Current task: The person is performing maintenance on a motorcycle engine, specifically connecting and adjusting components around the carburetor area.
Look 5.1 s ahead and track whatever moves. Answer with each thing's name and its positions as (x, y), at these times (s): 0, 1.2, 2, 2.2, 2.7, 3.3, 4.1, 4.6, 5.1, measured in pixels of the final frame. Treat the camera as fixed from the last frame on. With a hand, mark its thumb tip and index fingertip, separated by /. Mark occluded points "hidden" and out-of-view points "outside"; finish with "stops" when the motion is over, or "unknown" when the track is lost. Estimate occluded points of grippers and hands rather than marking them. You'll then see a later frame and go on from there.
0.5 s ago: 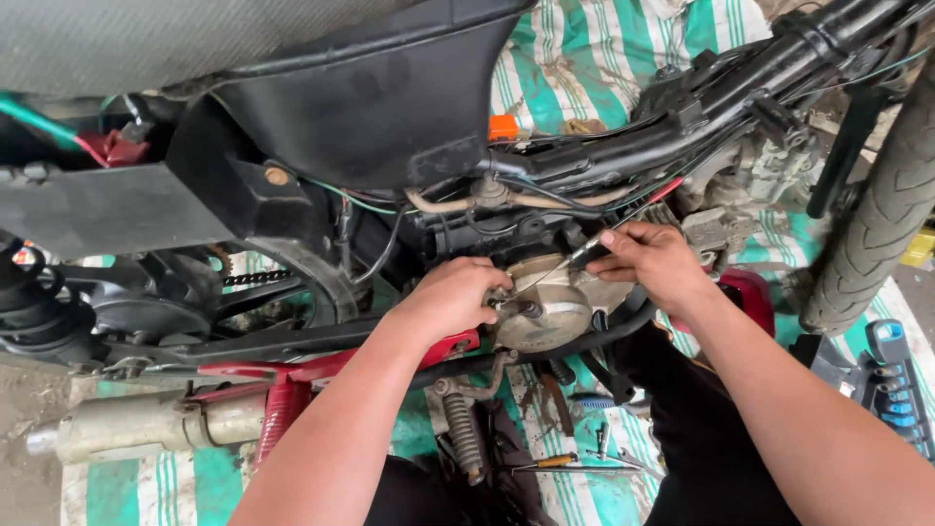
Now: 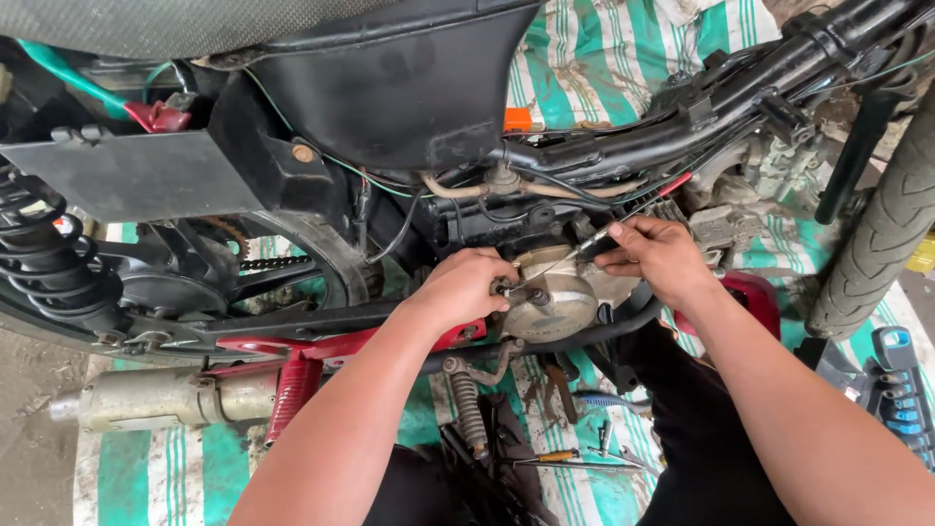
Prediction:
left hand: (505, 305)/(512, 284) (492, 305)/(503, 285) (500, 283)/(507, 279) stops

